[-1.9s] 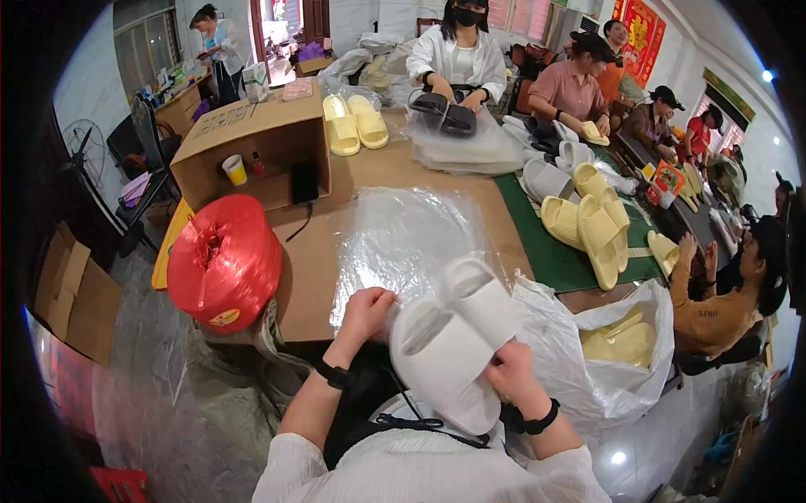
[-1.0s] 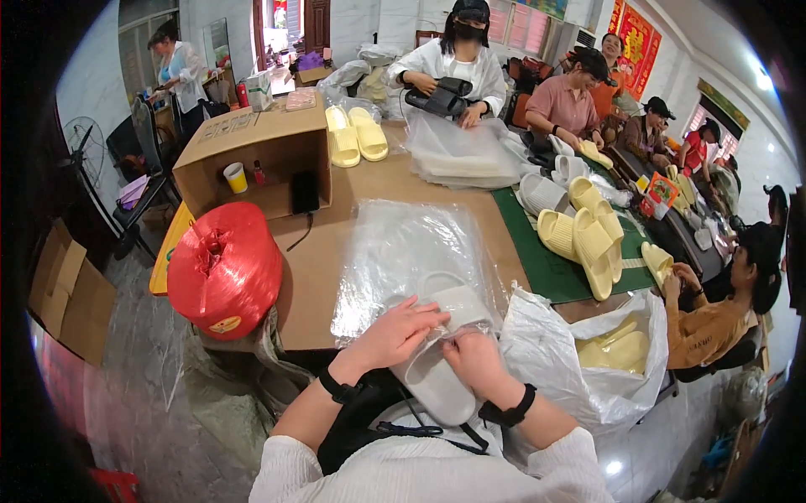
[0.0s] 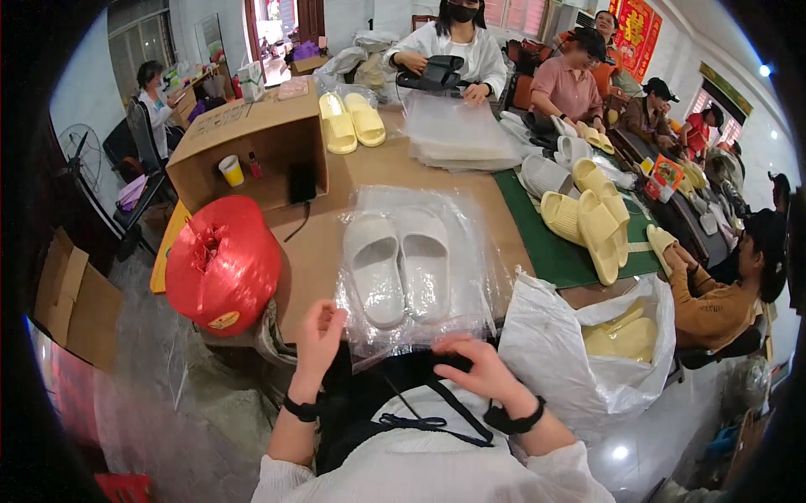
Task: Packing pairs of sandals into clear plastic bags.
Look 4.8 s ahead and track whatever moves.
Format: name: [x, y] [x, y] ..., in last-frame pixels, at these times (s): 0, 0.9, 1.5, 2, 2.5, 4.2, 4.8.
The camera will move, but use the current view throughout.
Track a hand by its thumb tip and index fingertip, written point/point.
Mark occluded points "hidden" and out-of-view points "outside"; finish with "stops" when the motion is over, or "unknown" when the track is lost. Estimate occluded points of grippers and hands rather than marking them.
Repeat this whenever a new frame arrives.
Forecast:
clear plastic bag: [411, 274] [412, 271] [415, 267] [414, 263] [392, 264] hidden hidden
left hand: [341, 312]/[339, 313] [343, 322]/[350, 322] [358, 321]/[360, 315] [361, 318]/[363, 301] [394, 341]/[397, 325] [260, 363]/[254, 358] [392, 335]/[391, 308]
right hand: [441, 368]/[440, 355] [489, 294]/[485, 299] [479, 298]/[484, 295] [451, 312]/[452, 299] [418, 352]/[442, 318] [448, 324]/[450, 316] [564, 247]/[583, 241]

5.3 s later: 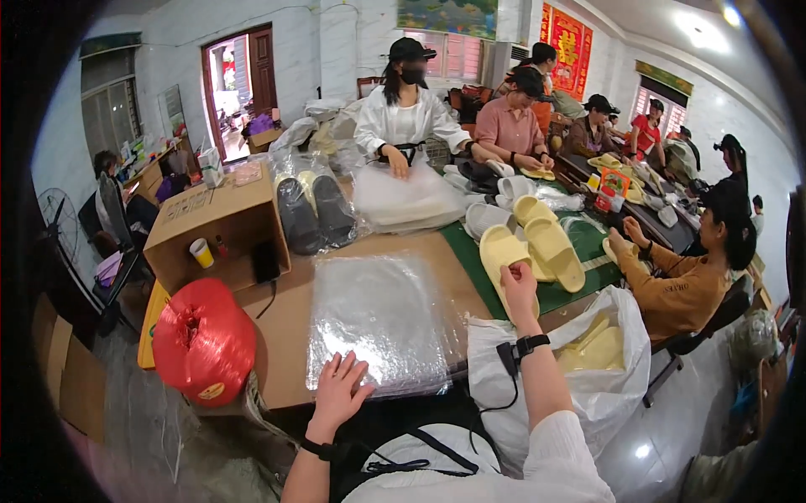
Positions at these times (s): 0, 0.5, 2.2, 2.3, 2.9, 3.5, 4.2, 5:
pair of yellow sandals: [529, 262] [413, 286] [384, 323] [385, 326] [434, 315] [496, 349] [465, 365] [416, 394]
left hand: [370, 388]/[361, 365] [374, 386]/[365, 365] [377, 388]/[365, 362] [378, 389]/[365, 362] [372, 399]/[365, 373] [360, 384]/[359, 378] [359, 375]/[356, 371] [386, 387]/[403, 375]
right hand: [502, 267]/[505, 270] [413, 287]/[415, 281] [391, 314]/[406, 318] [390, 319]/[406, 321] [441, 322]/[440, 329] [499, 351]/[490, 349] [471, 369]/[466, 361] [423, 395]/[437, 396]

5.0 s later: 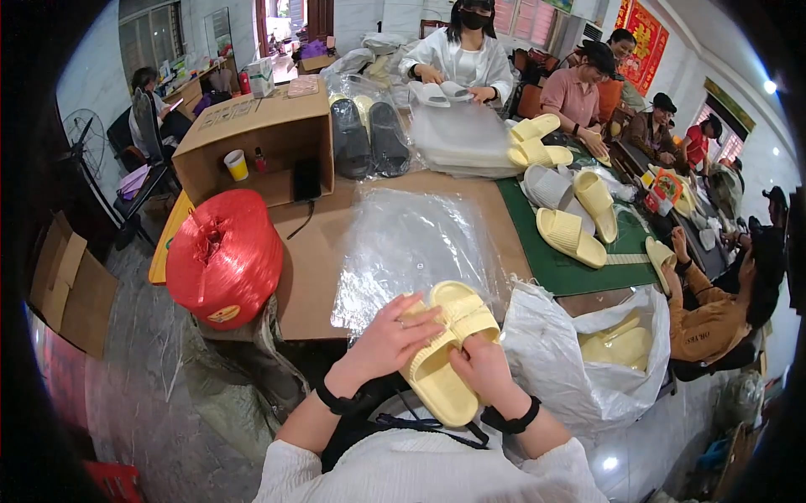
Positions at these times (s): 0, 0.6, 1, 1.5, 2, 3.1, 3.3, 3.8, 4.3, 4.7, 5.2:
pair of yellow sandals: [446, 348] [430, 304] [413, 256] [409, 272] [409, 272] [418, 281] [414, 270] [394, 270] [231, 387] [309, 391] hidden
clear plastic bag: [413, 262] [417, 263] [418, 265] [414, 282] [414, 277] [418, 272] [417, 267] [396, 270] [231, 387] [308, 391] hidden
left hand: [419, 336]/[440, 326] [424, 346]/[446, 330] [397, 354]/[419, 346] [335, 321]/[339, 328] [345, 335]/[351, 333] [369, 337]/[362, 310] [372, 331]/[366, 313] [385, 342]/[394, 326] [235, 438]/[231, 423] [305, 406]/[297, 402] [333, 431]/[337, 440]
right hand: [453, 352]/[466, 355] [438, 310]/[449, 315] [417, 261]/[427, 258] [493, 375]/[488, 378] [487, 326]/[485, 328] [447, 322]/[451, 305] [439, 329]/[447, 305] [417, 343]/[435, 316] [449, 336]/[455, 307] [454, 339]/[455, 316] [462, 340]/[467, 318]

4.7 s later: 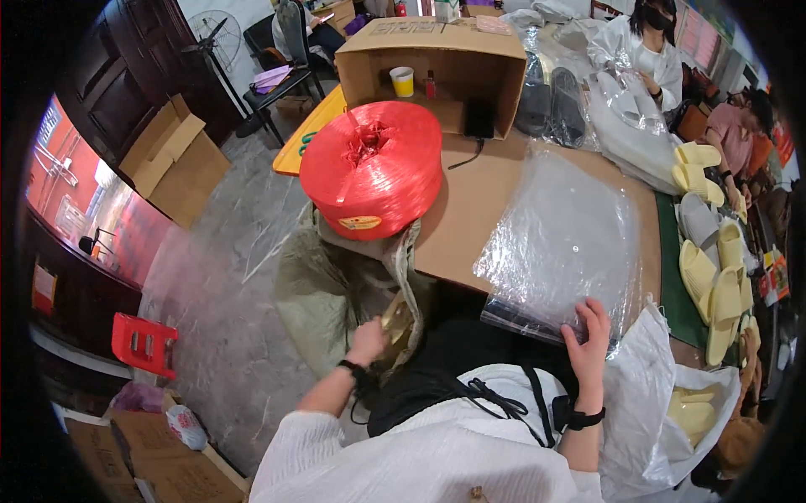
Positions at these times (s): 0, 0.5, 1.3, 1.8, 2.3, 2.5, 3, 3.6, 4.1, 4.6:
pair of yellow sandals: [710, 296] [710, 296] [710, 296] [697, 285] [672, 305] [672, 305] [668, 293] [583, 260] [579, 274] [592, 241]
left hand: [386, 338]/[379, 330] [399, 370]/[397, 379] [524, 324]/[535, 289] [523, 325]/[533, 290] [525, 325]/[536, 290] stops
right hand: [570, 330]/[582, 308] [575, 335]/[590, 315] [707, 306]/[718, 311] [706, 294]/[706, 293] [685, 261]/[688, 259] [666, 294]/[678, 294] [646, 324]/[651, 312] [585, 307]/[595, 288] [597, 303]/[607, 279] [604, 256]/[605, 253]

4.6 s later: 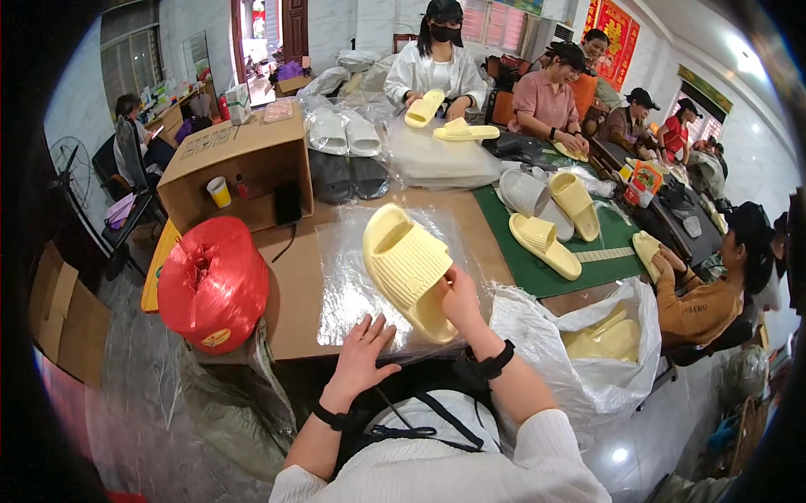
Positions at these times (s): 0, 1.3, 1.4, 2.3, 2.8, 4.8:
pair of yellow sandals: [411, 270] [391, 284] [392, 281] [485, 237] [485, 239] [485, 243]
left hand: [397, 368]/[392, 329] [395, 369]/[393, 329] [395, 369]/[393, 329] [377, 329]/[357, 296] [374, 329]/[353, 298] [542, 404]/[556, 371]
right hand: [433, 276]/[434, 272] [389, 276]/[405, 275] [386, 273]/[404, 271] [488, 225]/[496, 239] [467, 243]/[493, 231] [653, 374]/[654, 361]

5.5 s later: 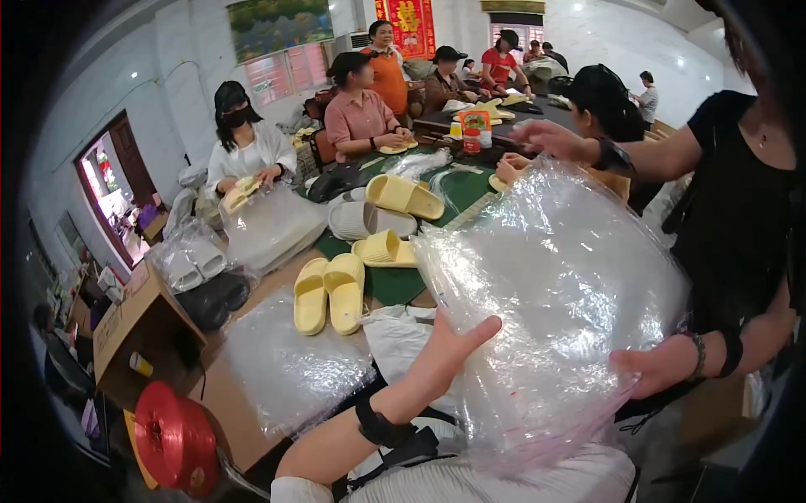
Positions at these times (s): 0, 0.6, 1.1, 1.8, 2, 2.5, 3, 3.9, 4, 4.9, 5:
pair of yellow sandals: [329, 293] [329, 293] [329, 293] [329, 293] [329, 293] [336, 279] [342, 267] [280, 336] [285, 332] [367, 315] [363, 341]
stack of clear plastic bags with pink edges: [552, 308] [349, 310] [248, 404] [289, 360] stops
left hand: [487, 322]/[473, 297] [279, 354]/[253, 324] [221, 433]/[201, 406] [252, 385]/[241, 371] [249, 387]/[236, 372] [253, 388]/[236, 371] [254, 391]/[235, 373] [253, 393]/[226, 372] [257, 392]/[226, 369] [282, 395]/[284, 388] [285, 393]/[285, 384]
right hand: [563, 282]/[550, 272] [395, 267]/[369, 263] [250, 383]/[246, 368] [339, 323]/[340, 321] [337, 316]/[345, 310] [322, 290]/[339, 290] [333, 262]/[349, 262] [269, 336]/[285, 333] [271, 334]/[286, 331] [371, 327]/[361, 316] [367, 356]/[357, 337]

